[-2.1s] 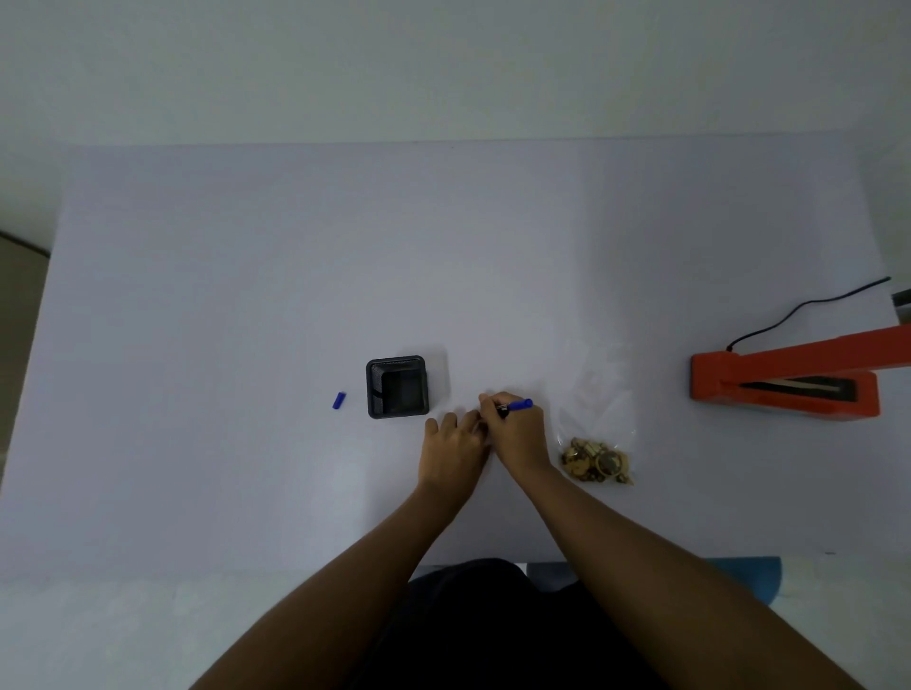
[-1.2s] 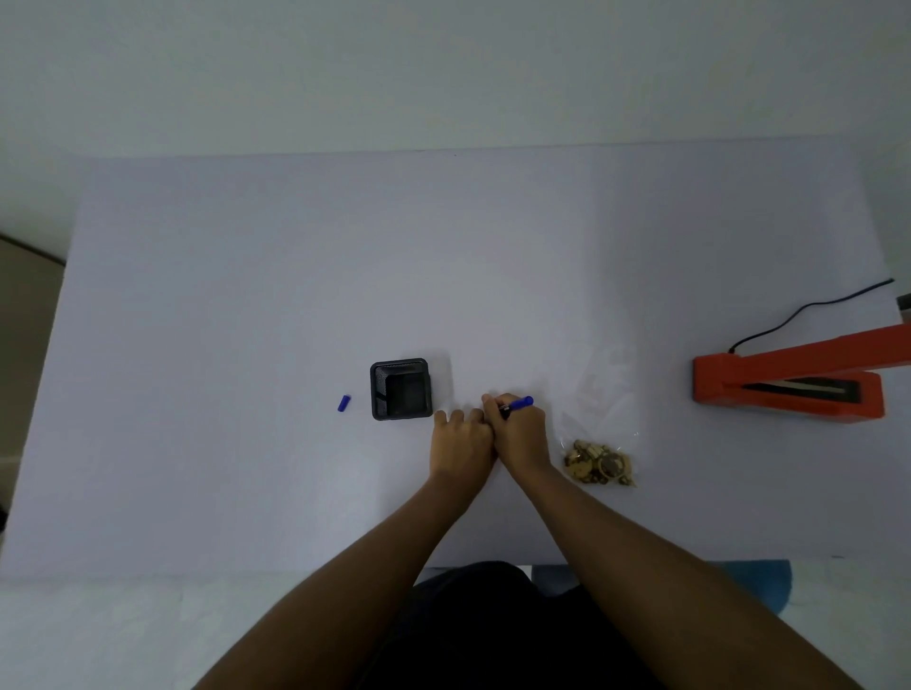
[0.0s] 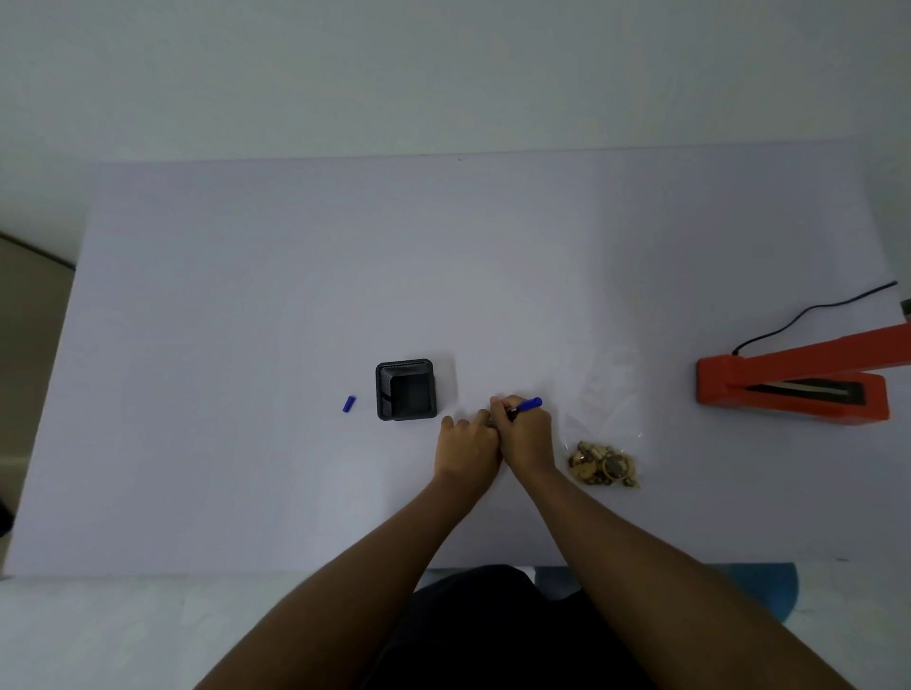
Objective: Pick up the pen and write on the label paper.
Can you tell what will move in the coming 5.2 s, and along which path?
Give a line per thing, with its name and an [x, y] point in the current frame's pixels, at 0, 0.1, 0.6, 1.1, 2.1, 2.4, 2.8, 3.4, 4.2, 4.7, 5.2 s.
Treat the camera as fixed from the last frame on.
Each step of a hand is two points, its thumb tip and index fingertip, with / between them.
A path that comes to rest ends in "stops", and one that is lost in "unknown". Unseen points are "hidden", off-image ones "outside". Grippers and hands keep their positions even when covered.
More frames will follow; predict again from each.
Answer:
blue marker pen: [522, 408] [521, 408] [524, 406] [526, 411] [526, 416] [527, 416] [527, 420] [533, 421] [538, 409] [492, 396] [498, 336]
small blue pen cap: [349, 404] [349, 404] [349, 404] [349, 404] [349, 404] [349, 404] [349, 404] [349, 404] [349, 404] [357, 383] [384, 367]
left hand: [491, 438]/[489, 423] [491, 438]/[489, 422] [494, 437]/[491, 421] [490, 439]/[488, 426] [485, 442]/[489, 417] [483, 443]/[487, 423] [487, 442]/[490, 418] [486, 439]/[491, 417] [366, 425]/[351, 426] [358, 387]/[354, 393] [375, 379]/[383, 365]
right hand: [495, 401]/[491, 421] [497, 401]/[493, 423] [500, 401]/[498, 425] [502, 405]/[500, 427] [503, 408]/[502, 433] [504, 407]/[504, 432] [507, 408]/[507, 432] [511, 411]/[507, 434] [514, 397]/[509, 429] [484, 364]/[455, 389] [481, 285]/[444, 329]

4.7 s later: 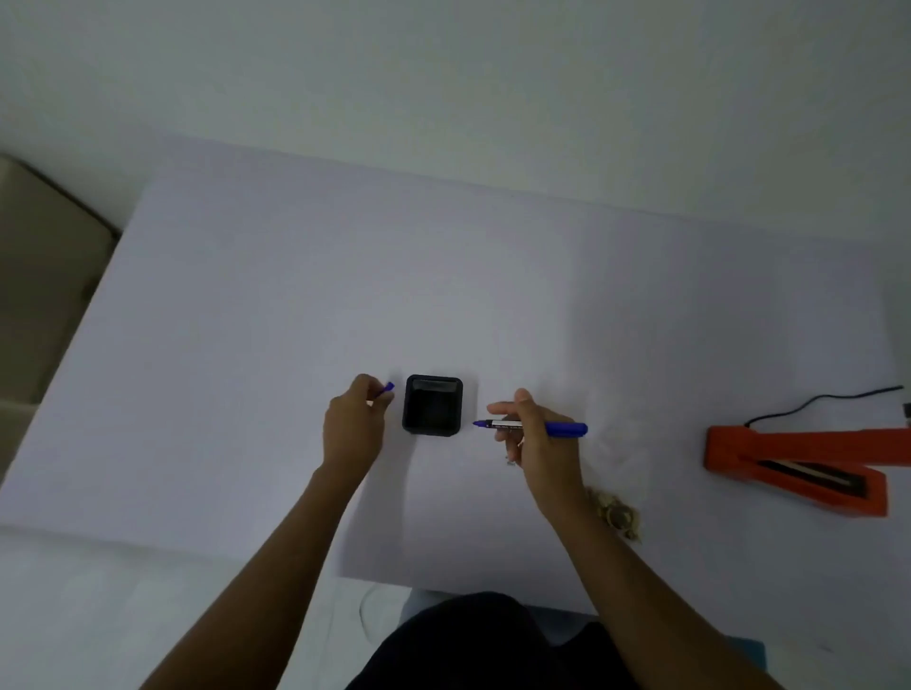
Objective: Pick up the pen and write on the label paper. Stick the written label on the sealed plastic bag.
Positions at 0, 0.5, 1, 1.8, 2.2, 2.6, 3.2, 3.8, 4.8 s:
blue marker pen: [530, 425] [586, 371] [621, 366] [548, 337] [410, 402] [428, 398] [453, 305] [457, 286] [457, 286]
small blue pen cap: [386, 388] [460, 380] [504, 382] [454, 336] [450, 314] [447, 301] [445, 289] [447, 265] [447, 265]
black mesh pen holder: [433, 405] [433, 405] [433, 405] [433, 405] [433, 405] [436, 402] [466, 319] [463, 296] [463, 296]
left hand: [386, 393]/[381, 398] [450, 391]/[456, 378] [481, 391]/[496, 370] [437, 326]/[455, 351] [382, 384]/[383, 391] [420, 383]/[404, 364] [461, 301]/[456, 292] [486, 355]/[473, 344] [517, 459]/[515, 464]
right hand: [523, 393]/[492, 412] [575, 323]/[528, 356] [612, 312]/[559, 358] [552, 294]/[498, 327] [484, 387]/[483, 399] [460, 406]/[463, 403] [487, 320]/[483, 320] [524, 370]/[519, 363] [551, 477]/[548, 458]

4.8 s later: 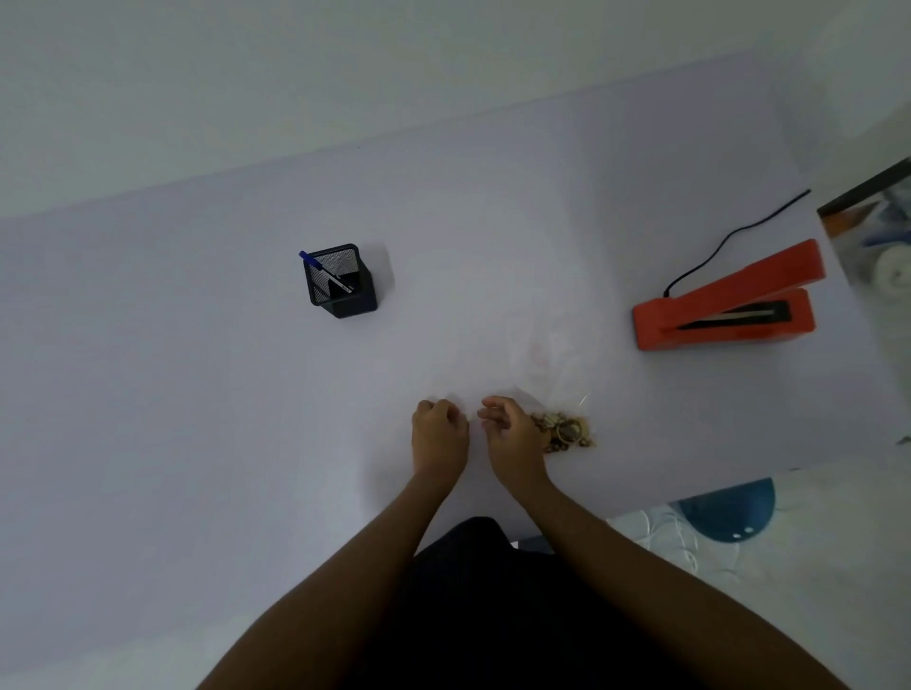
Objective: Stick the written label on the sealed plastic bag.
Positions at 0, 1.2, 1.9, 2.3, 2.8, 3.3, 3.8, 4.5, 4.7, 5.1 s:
small white label: hidden [518, 382] [543, 372] stops
left hand: [456, 417]/[457, 422] [504, 381]/[500, 379] [536, 373]/[536, 378] [542, 366]/[543, 372] [539, 367]/[541, 372] [536, 366]/[525, 378] [549, 352]/[523, 375] [545, 357]/[523, 378] [539, 358]/[521, 381] [531, 364]/[518, 379]
right hand: [493, 421]/[485, 404] [530, 378]/[532, 370] [545, 371]/[548, 368] [552, 367]/[555, 363] [550, 368]/[556, 364] [547, 365]/[574, 363] [551, 367]/[579, 362] [553, 357]/[577, 364] stops

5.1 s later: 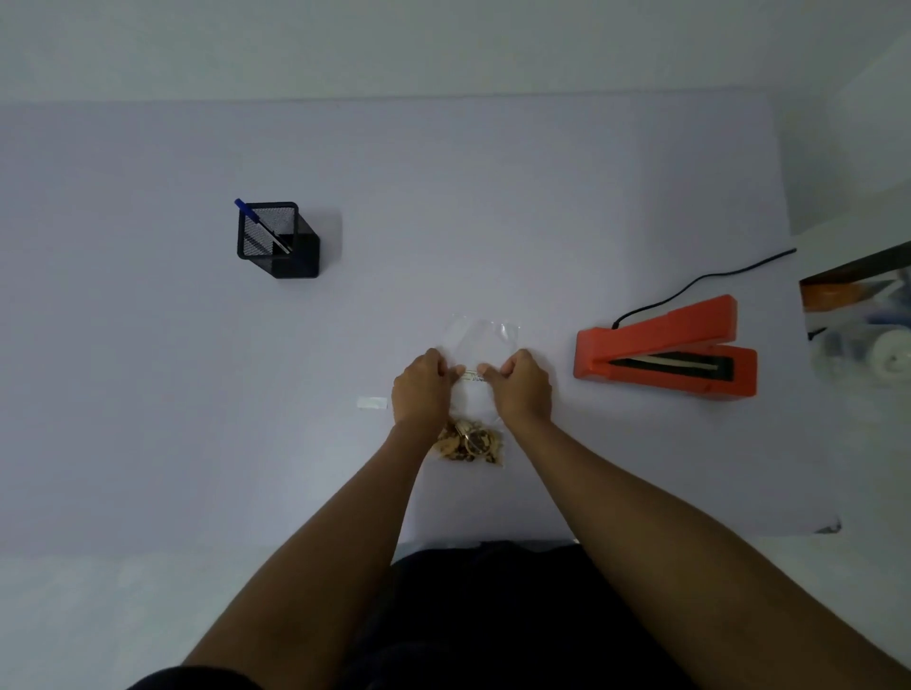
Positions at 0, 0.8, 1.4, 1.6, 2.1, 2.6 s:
small white label: [473, 374] [469, 368] [455, 235] stops
clear plastic bag of gold pieces: [474, 410] [471, 403] [460, 270] stops
left hand: [458, 366]/[440, 379] [444, 421]/[431, 421] [434, 283]/[426, 292] [436, 277]/[417, 279] [528, 315]/[513, 322] [641, 335]/[609, 343]
right hand: [482, 365]/[504, 376] [499, 419]/[505, 409] [495, 284]/[497, 274] [492, 281]/[499, 271] [543, 370]/[545, 362] [710, 414]/[751, 401]

